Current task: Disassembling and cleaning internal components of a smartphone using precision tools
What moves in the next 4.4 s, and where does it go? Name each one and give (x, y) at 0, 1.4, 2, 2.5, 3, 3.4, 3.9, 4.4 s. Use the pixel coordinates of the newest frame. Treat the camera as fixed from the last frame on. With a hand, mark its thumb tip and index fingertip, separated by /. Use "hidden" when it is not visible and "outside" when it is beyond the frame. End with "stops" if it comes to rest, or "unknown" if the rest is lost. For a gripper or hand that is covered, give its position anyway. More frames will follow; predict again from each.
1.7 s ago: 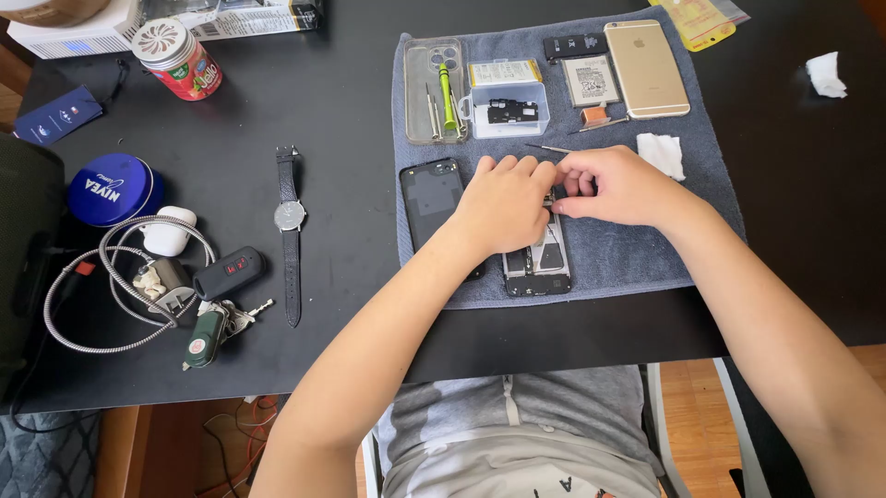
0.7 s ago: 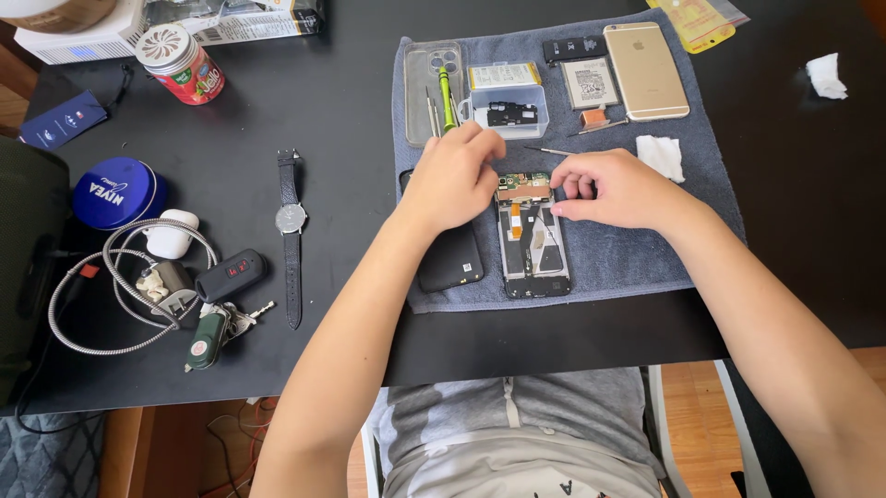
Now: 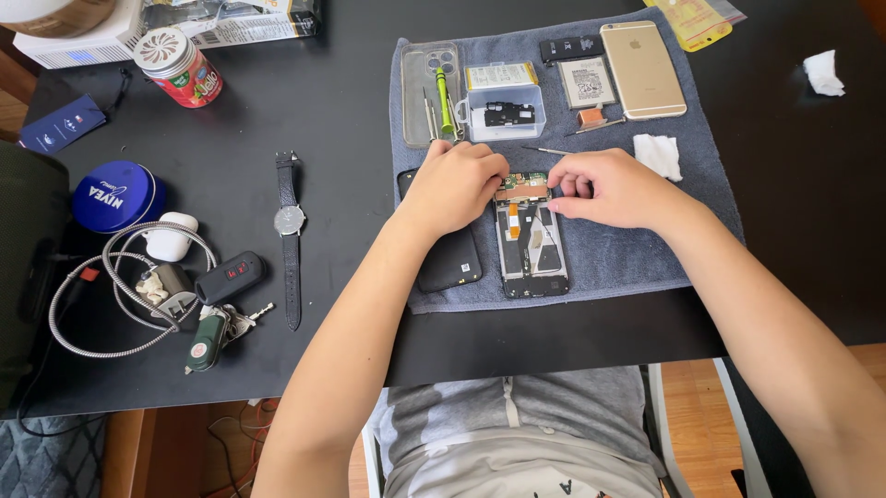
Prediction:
left hand: (493, 183)/(493, 184) (500, 188)/(484, 196) (501, 188)/(488, 194) (469, 158)/(462, 167) (465, 148)/(465, 157) (456, 162)/(458, 163) (508, 182)/(507, 184) (510, 185)/(499, 196)

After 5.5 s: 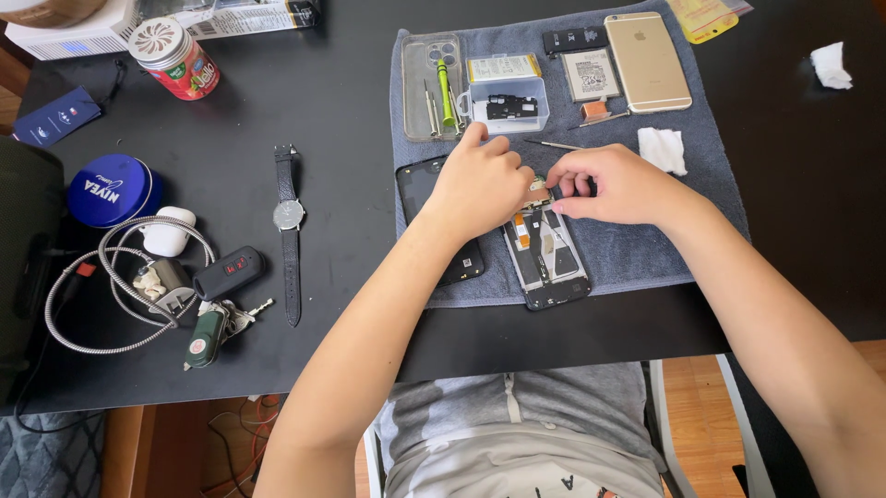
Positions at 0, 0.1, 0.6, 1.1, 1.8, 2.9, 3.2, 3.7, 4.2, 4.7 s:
left hand: (524, 179)/(514, 183) (523, 177)/(512, 183) (492, 149)/(488, 149) (489, 151)/(496, 156) (475, 164)/(484, 160) (481, 168)/(478, 152) (468, 174)/(464, 160) (469, 170)/(488, 166) (482, 163)/(480, 169) (506, 183)/(499, 171)

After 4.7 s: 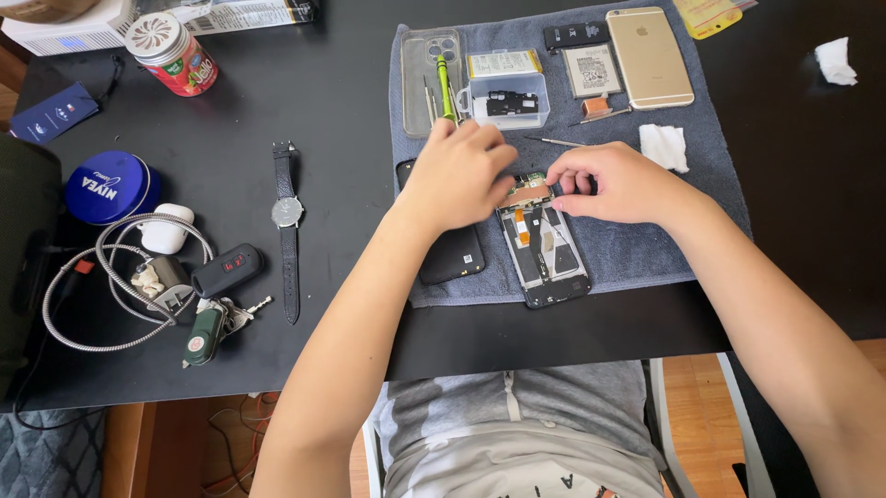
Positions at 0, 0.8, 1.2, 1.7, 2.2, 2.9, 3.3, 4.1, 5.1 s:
green motherboard with copper shield: (526, 192) (529, 194) (534, 195) (538, 194) (536, 195) (532, 183) (537, 170) (546, 150) (510, 104)
left hand: (507, 180)/(500, 168) (514, 216)/(509, 194) (515, 213)/(510, 194) (512, 212)/(511, 199) (515, 210)/(508, 196) (511, 187)/(502, 178) (508, 172)/(501, 176) (511, 148)/(515, 148) (481, 159)/(486, 151)
right hand: (562, 205)/(555, 187) (552, 207)/(535, 178) (554, 207)/(546, 181) (555, 206)/(548, 183) (554, 209)/(546, 181) (561, 183)/(553, 181) (563, 167)/(554, 164) (572, 156)/(572, 145) (541, 96)/(529, 95)

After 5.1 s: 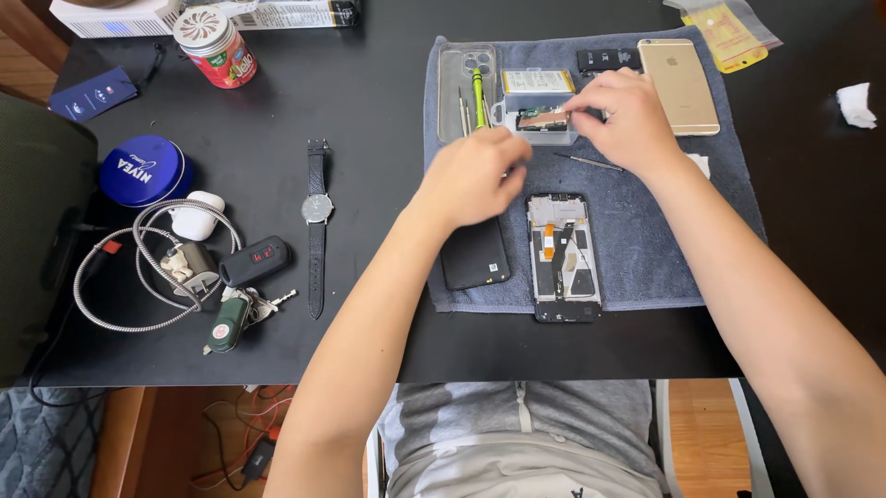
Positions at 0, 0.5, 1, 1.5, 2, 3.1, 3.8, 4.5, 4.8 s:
opened smartphone chassis: (562, 257) (565, 256) (571, 251) (579, 234) (572, 233) (564, 225) stops
silver precision screwdriver: (590, 162) (590, 162) (593, 160) (645, 123) (702, 117) (651, 164) (650, 165) (635, 164) (636, 165)
left hand: (516, 170)/(521, 162) (519, 222)/(528, 217) (522, 232)/(520, 220) (526, 243)/(516, 235) (547, 263)/(555, 189) (551, 265)/(542, 201) stops
right hand: (574, 114)/(563, 112) (614, 139)/(609, 135) (608, 172)/(606, 164) (649, 131)/(642, 130) (675, 121)/(678, 115) (648, 157)/(646, 146) (650, 156)/(649, 141) (634, 157)/(651, 144) (627, 158)/(651, 144)

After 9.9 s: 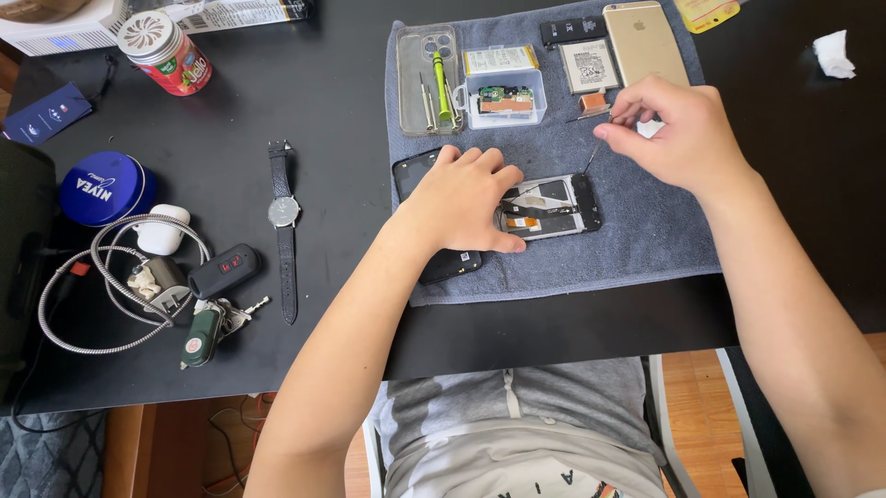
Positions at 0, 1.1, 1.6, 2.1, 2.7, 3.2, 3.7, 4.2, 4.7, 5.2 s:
silver precision screwdriver: (598, 142) (598, 144) (598, 144) (596, 144) (599, 144) (597, 145) (597, 145) (599, 162) (596, 165) (590, 171)
right hand: (601, 133)/(616, 120) (605, 136)/(614, 120) (599, 138)/(614, 124) (596, 140)/(612, 123) (605, 130)/(622, 124) (604, 133)/(618, 127) (601, 136)/(613, 125) (598, 136)/(592, 137) (595, 153)/(585, 132) (591, 157)/(589, 147)

